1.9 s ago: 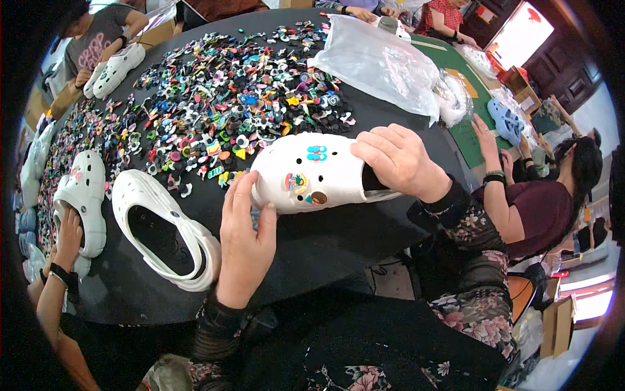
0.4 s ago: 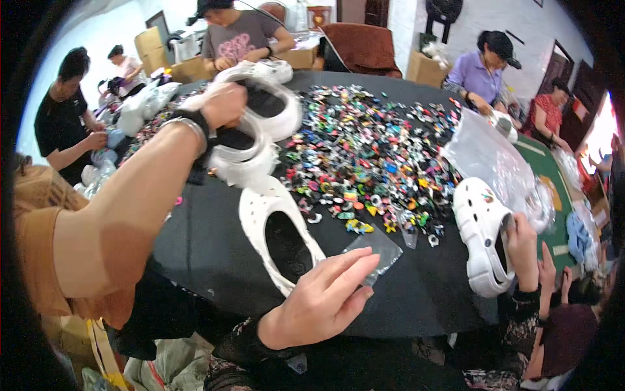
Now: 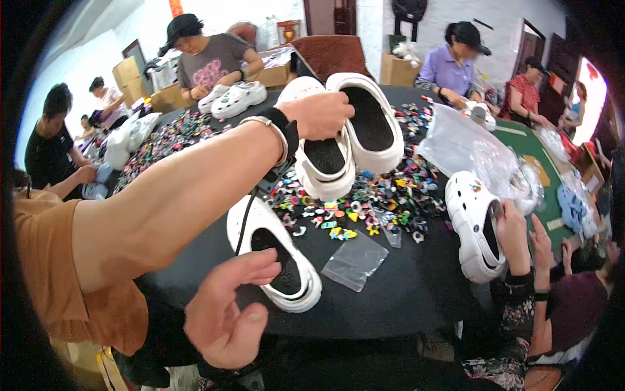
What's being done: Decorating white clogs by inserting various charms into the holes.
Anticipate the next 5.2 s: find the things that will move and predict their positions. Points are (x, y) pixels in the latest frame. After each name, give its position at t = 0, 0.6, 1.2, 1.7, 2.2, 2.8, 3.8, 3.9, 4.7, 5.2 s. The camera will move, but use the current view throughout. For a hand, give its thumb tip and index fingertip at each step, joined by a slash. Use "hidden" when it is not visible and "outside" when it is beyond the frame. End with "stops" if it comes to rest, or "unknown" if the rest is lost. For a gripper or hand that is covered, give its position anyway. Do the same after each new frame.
white clog with flip-flop and coconut charms: (475, 225) (478, 239) (472, 202) stops
white clog: (272, 253) (272, 253) (272, 253) (272, 253) (272, 253) (271, 252) (273, 266) (272, 267) (272, 257) (303, 271)
left hand: (291, 279)/(291, 246) (437, 134)/(447, 135) (280, 133)/(276, 132) (194, 201)/(194, 197) (219, 339)/(215, 283) (298, 296)/(291, 292) (293, 307)/(283, 288) (294, 304)/(283, 287) (304, 286)/(293, 256) (311, 316)/(325, 294)
right hand: (501, 208)/(503, 208) (492, 235)/(492, 222) (443, 266)/(445, 254) (436, 260)/(441, 250) (396, 271)/(396, 265) (393, 249)/(399, 237) (329, 209)/(329, 198) (329, 209)/(330, 198) (336, 200)/(333, 199) (335, 193)/(332, 191)

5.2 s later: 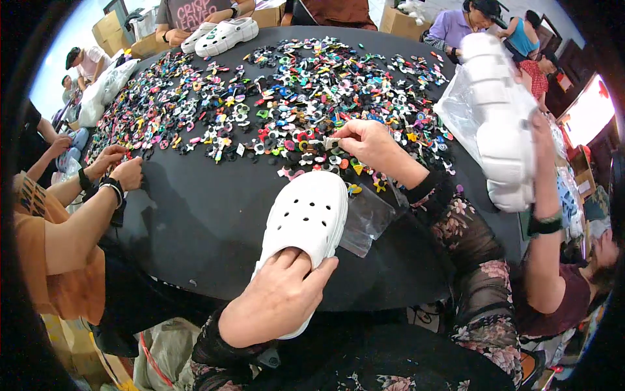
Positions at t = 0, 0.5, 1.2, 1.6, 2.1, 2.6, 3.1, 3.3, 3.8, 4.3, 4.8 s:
white clog: (301, 233) (300, 236) (297, 236) (298, 238) (297, 238) (296, 238) (297, 238) (297, 239) (294, 236) (296, 235) (298, 245)
rainbow-colored charm: (330, 143) (313, 177) (313, 200) (311, 202) (307, 200) (307, 204) (312, 197) (314, 195) (310, 203) (311, 214) (310, 200)
left hand: (312, 288)/(329, 262) (315, 289)/(332, 264) (316, 291)/(333, 266) (314, 292)/(332, 266) (314, 291)/(331, 266) (317, 292)/(331, 266) (319, 293)/(332, 265) (319, 294)/(332, 267) (321, 293)/(334, 265) (317, 293)/(333, 265) (297, 283)/(307, 263)
right hand: (339, 140)/(335, 138) (322, 180)/(321, 176) (336, 209)/(322, 198) (325, 202)/(316, 193) (322, 205)/(315, 198) (331, 214)/(319, 204) (323, 197)/(321, 194) (324, 198)/(319, 193) (329, 210)/(329, 205) (337, 227)/(332, 218) (322, 213)/(325, 201)

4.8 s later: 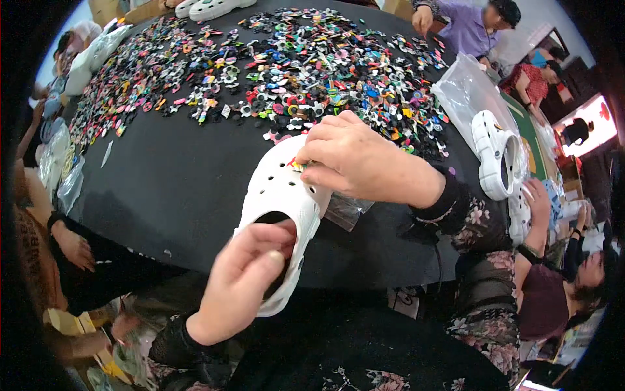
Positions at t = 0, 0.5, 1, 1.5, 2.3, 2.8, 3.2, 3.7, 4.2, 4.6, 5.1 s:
white clog: (280, 213) (289, 206) (280, 205) (280, 212) (275, 181) (274, 175) (272, 180) (283, 183) (282, 184) (281, 186) (283, 191)
rainbow-colored charm: (296, 164) (299, 159) (308, 159) (319, 172) (316, 166) (318, 161) (307, 154) (325, 156) (331, 148) (330, 152) (334, 158)
left hand: (277, 255)/(289, 234) (262, 178)/(292, 174) (297, 206)/(307, 201) (310, 221)/(311, 191) (251, 197)/(266, 162) (257, 187)/(268, 158) (256, 185)/(268, 160) (277, 192)/(278, 166) (295, 185)/(289, 149) (304, 188)/(296, 155) (323, 200)/(315, 166)
right hand: (308, 179)/(312, 167) (307, 157)/(306, 153) (324, 170)/(326, 161) (347, 202)/(330, 174) (337, 178)/(340, 165) (332, 181)/(341, 166) (320, 186)/(321, 166) (333, 179)/(337, 168) (345, 155)/(343, 151) (340, 165)/(345, 159) (348, 188)/(342, 169)

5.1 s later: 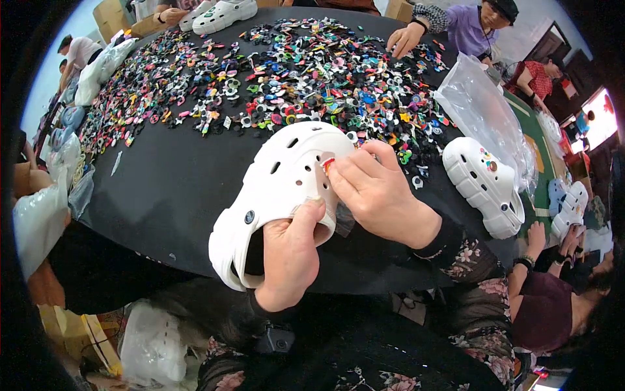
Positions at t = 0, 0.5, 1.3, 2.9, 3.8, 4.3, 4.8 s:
white clog: (278, 197) (278, 202) (273, 193) (264, 188) (254, 214) (248, 218) (263, 195)
rainbow-colored charm: (327, 165) (332, 172) (310, 176) (302, 173) (293, 205) (289, 203) (283, 173)
left hand: (316, 205)/(310, 173) (324, 211)/(317, 173) (264, 212)/(264, 173) (246, 192)/(261, 163) (249, 221)/(256, 185) (239, 216)/(252, 189) (228, 185)/(247, 173)
right hand: (342, 193)/(336, 175) (349, 197)/(334, 177) (330, 188)/(332, 179) (333, 175)/(326, 155) (303, 211)/(292, 201) (297, 206)/(286, 202) (437, 89)/(429, 81)

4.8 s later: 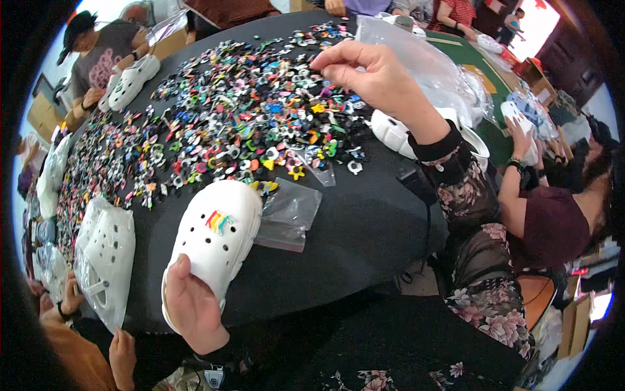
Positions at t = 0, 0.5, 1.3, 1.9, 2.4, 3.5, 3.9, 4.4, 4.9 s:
white clog: (212, 249) (194, 246) (200, 250) (208, 250) (203, 246) (199, 254) (217, 251) (211, 258) (211, 255)
rainbow-colored charm: (220, 223) (189, 228) (197, 229) (210, 229) (201, 222) (199, 240) (231, 231) (222, 233) (221, 232)
left hand: (178, 256)/(192, 235) (139, 267)/(159, 271) (155, 266)/(183, 246) (169, 262)/(186, 239) (168, 256)/(179, 235) (180, 287)/(174, 258) (189, 275)/(196, 247) (187, 274)/(192, 245) (184, 267)/(193, 242)
right hand: (324, 73)/(313, 69) (323, 165)/(319, 157) (284, 169)/(285, 157) (292, 191)/(286, 182) (290, 183)/(288, 175) (269, 160)/(262, 148) (281, 159)/(278, 141) (280, 151)/(270, 145) (281, 175)/(272, 168)

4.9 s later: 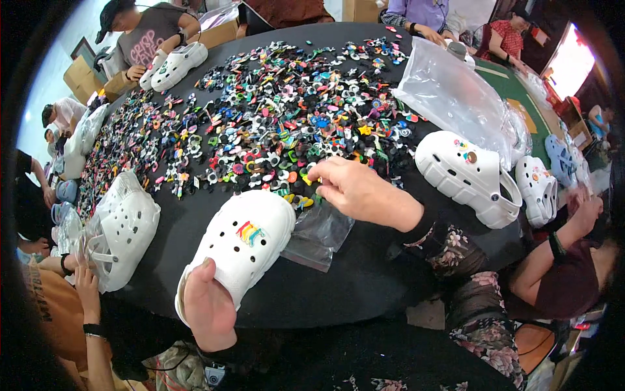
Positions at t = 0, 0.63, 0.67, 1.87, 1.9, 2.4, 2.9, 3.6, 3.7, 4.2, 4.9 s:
white clog: (235, 254) (259, 252) (259, 251) (265, 248) (263, 248) (240, 260) (232, 265) (230, 263) (229, 264) (230, 263) (235, 267)
rainbow-colored charm: (250, 234) (271, 227) (271, 224) (275, 223) (274, 223) (255, 236) (249, 239) (253, 242) (252, 242) (251, 242) (257, 243)
left hand: (207, 261)/(220, 237) (219, 247)/(243, 228) (218, 245)/(243, 227) (221, 247)/(245, 227) (222, 247)/(246, 227) (212, 265)/(239, 238) (212, 268)/(232, 241) (216, 272)/(233, 248) (214, 272)/(233, 248) (212, 273)/(232, 248) (221, 276)/(235, 251)
right hand: (320, 190)/(312, 180) (311, 216)/(286, 195) (311, 218)/(286, 196) (339, 227)/(328, 206) (346, 227)/(336, 205) (449, 73)/(421, 39) (259, 134)/(249, 128) (264, 141)/(262, 142) (262, 136)/(261, 137) (259, 169)/(256, 165) (258, 164)/(252, 161)

